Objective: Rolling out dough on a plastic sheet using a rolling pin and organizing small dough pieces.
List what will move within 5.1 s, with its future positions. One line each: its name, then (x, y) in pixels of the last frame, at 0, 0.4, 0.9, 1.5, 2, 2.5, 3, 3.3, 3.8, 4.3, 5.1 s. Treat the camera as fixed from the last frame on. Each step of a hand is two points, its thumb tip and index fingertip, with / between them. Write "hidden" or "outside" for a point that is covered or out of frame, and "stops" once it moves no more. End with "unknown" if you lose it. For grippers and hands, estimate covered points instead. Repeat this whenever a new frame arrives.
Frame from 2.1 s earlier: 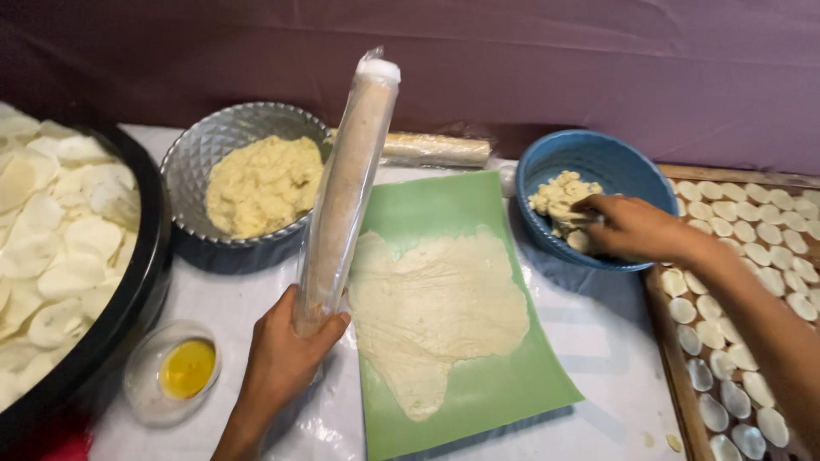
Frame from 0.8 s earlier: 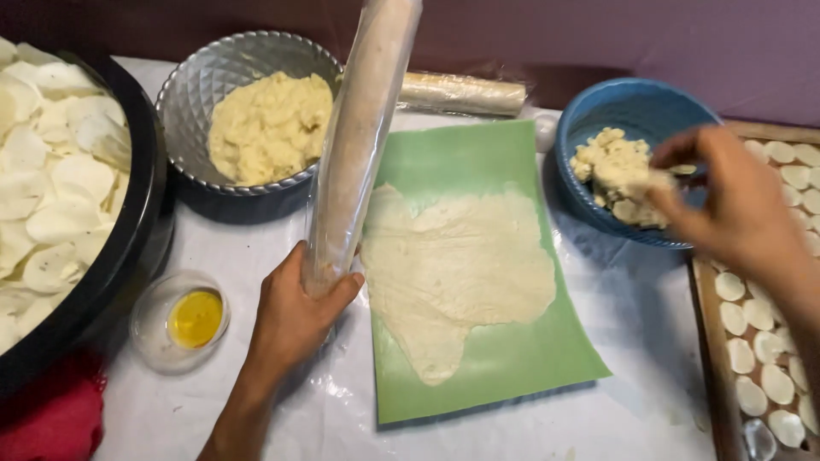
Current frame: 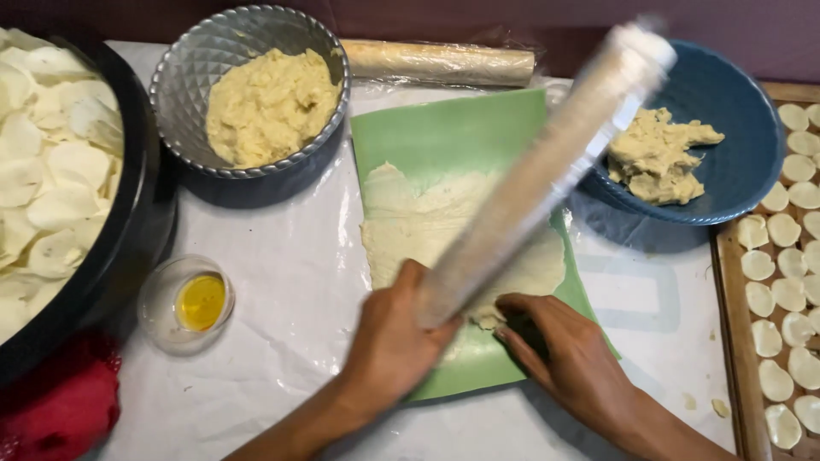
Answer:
plastic-wrapped wooden rolling pin: (541, 182) (572, 215) (572, 235) (454, 270) (435, 297) (446, 321) (450, 285) (448, 326) (467, 279) (458, 322) (449, 343)
green plastic sheet: (468, 241) (468, 241) (466, 242) (457, 229) (461, 218) stops
flattened sheet of dough: (455, 243) (455, 243) (455, 242) (447, 229) (454, 234) stops
left hand: (451, 327)/(435, 298) (458, 328)/(449, 299) (454, 339)/(450, 310) (397, 350)/(351, 318) (411, 335)/(384, 284) (404, 364)/(404, 305) (402, 263)/(375, 214) (400, 351)/(395, 302) (427, 226)/(405, 217) (404, 327)/(403, 265) (391, 378)/(375, 330)
right hand: (503, 337)/(504, 303) (493, 339)/(492, 317) (540, 348)/(521, 311) (502, 380)/(502, 355) (502, 251)/(495, 201) (515, 323)/(518, 259) (503, 254)/(506, 199) (526, 347)/(524, 282) (524, 260)/(534, 203) (496, 382)/(523, 302) (558, 387)/(548, 359)

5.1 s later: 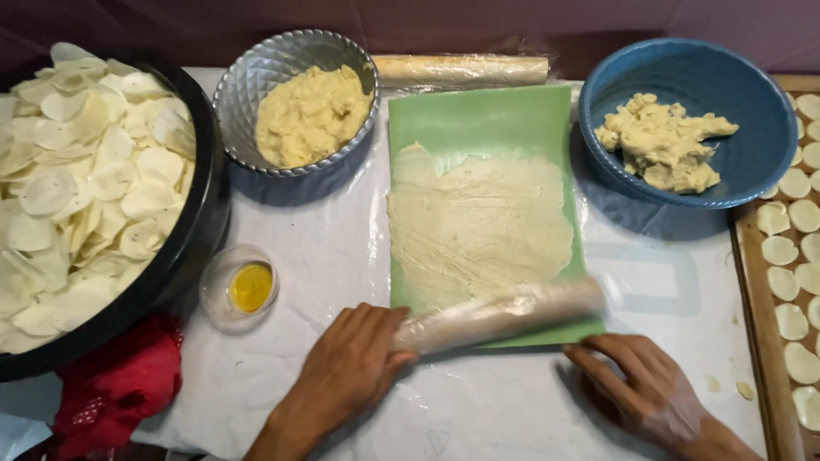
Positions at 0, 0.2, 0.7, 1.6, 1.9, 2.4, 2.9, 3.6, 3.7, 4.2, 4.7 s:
plastic-wrapped wooden rolling pin: (471, 324) (426, 247) (412, 254) (478, 373) (493, 364) (492, 320) (501, 266) (494, 291) (497, 294) (496, 329) (502, 329)
green plastic sheet: (484, 215) (481, 217) (496, 262) (471, 297) (457, 311) (475, 292) (475, 292) (475, 292) (475, 292) (460, 318) (467, 324)
flattened sheet of dough: (478, 233) (481, 243) (511, 275) (486, 289) (478, 302) (496, 300) (496, 300) (496, 300) (496, 300) (492, 320) (482, 335)
left hand: (417, 353)/(404, 311) (351, 338)/(343, 297) (368, 363)/(341, 307) (382, 396)/(413, 345) (412, 381)/(433, 335) (471, 344)/(453, 279) (494, 218)/(466, 168) (484, 285)/(459, 222) (481, 303)/(458, 236) (426, 313)/(440, 285) (440, 342)/(448, 303)
right hand: (584, 378)/(572, 348) (574, 362)/(545, 326) (661, 315)/(644, 292) (597, 257)/(581, 219) (577, 234)/(544, 197) (549, 373)/(575, 309) (579, 237)/(603, 195) (545, 330)/(571, 260) (538, 345)/(568, 270) (611, 290)/(605, 290) (661, 356)/(660, 311)

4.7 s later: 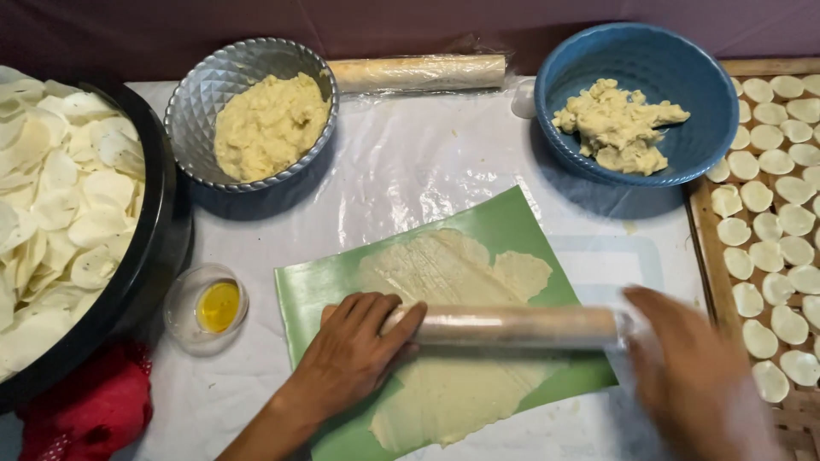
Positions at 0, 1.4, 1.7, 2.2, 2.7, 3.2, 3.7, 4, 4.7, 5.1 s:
plastic-wrapped wooden rolling pin: (477, 327) (471, 245) (470, 275) (438, 254) (434, 311) (427, 314) (445, 372) (458, 396) (302, 323) (316, 317)
green plastic sheet: (442, 327) (442, 327) (442, 327) (437, 330) (416, 277) (416, 277) (416, 277) (416, 277) (487, 319) (502, 332)
flattened sheet of dough: (455, 333) (455, 333) (455, 333) (462, 337) (430, 283) (430, 283) (430, 283) (430, 283) (496, 331) (502, 345)
left hand: (415, 344)/(420, 304) (438, 223)/(424, 171) (432, 293)/(432, 247) (396, 336)/(371, 280) (374, 358)/(375, 321) (427, 256)/(391, 217) (487, 379)/(451, 321) (486, 422)/(479, 368) (318, 347)/(313, 326) (325, 325)/(323, 302)
right hand: (636, 341)/(633, 297) (527, 240)/(538, 184) (553, 292)/(558, 230) (569, 293)/(568, 309) (567, 278)/(581, 286) (478, 237)/(483, 183) (536, 344)/(526, 287) (586, 342)/(585, 279) (672, 371)/(659, 352) (660, 388)/(662, 382)

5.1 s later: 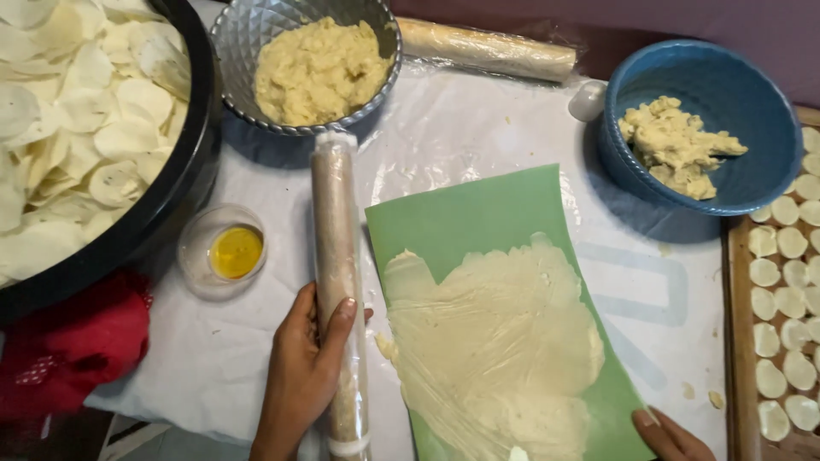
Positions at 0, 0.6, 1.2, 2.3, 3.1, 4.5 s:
plastic-wrapped wooden rolling pin: (341, 301) (359, 318) (362, 327) (363, 324) (359, 323) (439, 305)
green plastic sheet: (500, 339) (537, 333) stops
flattened sheet of dough: (497, 352) (531, 352) stops
small scrap of dough: (386, 347) (386, 347) (413, 323) hidden (494, 267) (481, 272)
left hand: (351, 311)/(349, 286) (369, 334)/(365, 303) (371, 338)/(367, 309) (370, 341)/(365, 311) (367, 342)/(360, 312) (408, 331)/(447, 281)
right hand: (641, 424)/(641, 417) (494, 390)/(484, 342) (429, 367)/(426, 321) (462, 328)/(466, 315) (493, 279)/(489, 259) (501, 337)/(520, 270)

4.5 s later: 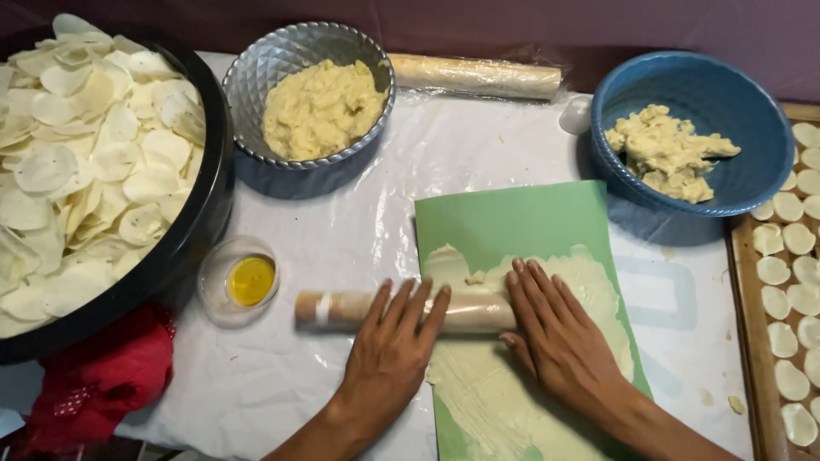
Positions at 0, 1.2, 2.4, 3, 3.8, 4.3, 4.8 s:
plastic-wrapped wooden rolling pin: (438, 312) (446, 281) (405, 219) (389, 196) (391, 195) (394, 200) (396, 199)
green plastic sheet: (528, 327) (528, 327) (551, 339) (532, 328) stops
left hand: (411, 341)/(444, 289) (461, 281)/(438, 222) (364, 271)/(370, 270) (391, 272)/(399, 233) (396, 278)/(403, 238) stops
right hand: (500, 338)/(512, 273) (501, 261)/(518, 203) (651, 319)/(650, 315) (685, 163)/(724, 139) (667, 153)/(665, 148) (689, 194)/(662, 169) (707, 191)/(702, 149)

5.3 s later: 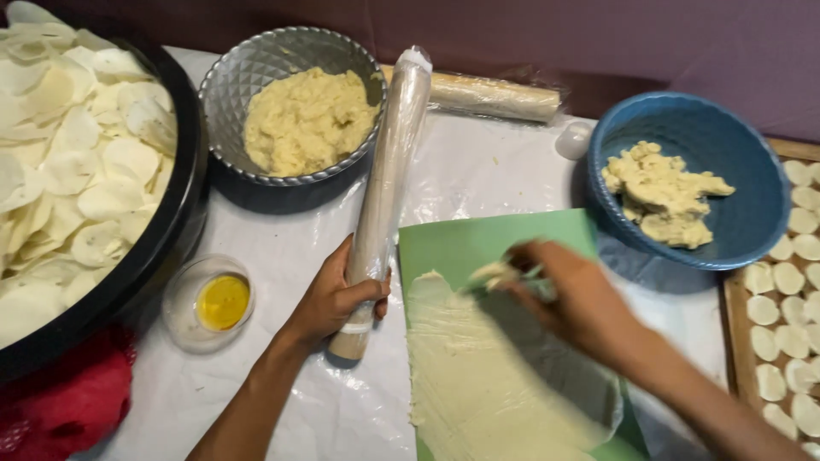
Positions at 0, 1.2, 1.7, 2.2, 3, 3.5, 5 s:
plastic-wrapped wooden rolling pin: (382, 205) (385, 207) (387, 210) (432, 276) (449, 289) (451, 296) (426, 318)
green plastic sheet: (512, 352) (512, 352) (518, 356) (514, 375) stops
flattened sheet of dough: (506, 374) (506, 374) (518, 376) (511, 395) stops
small lump of dough: (495, 274) (460, 276) (482, 289) (482, 289) hidden hidden hidden
left hand: (389, 289)/(387, 262) (380, 294)/(389, 257) (393, 281)/(388, 260) (363, 340)/(351, 282) (422, 270)/(405, 217) (428, 269)/(403, 219) (364, 326)/(363, 284)
right hand: (510, 288)/(509, 252) (490, 314)/(464, 276) (528, 248)/(504, 216) (564, 318)/(547, 299) (504, 269)/(512, 208) (497, 263)/(513, 209) (541, 340)/(537, 281)

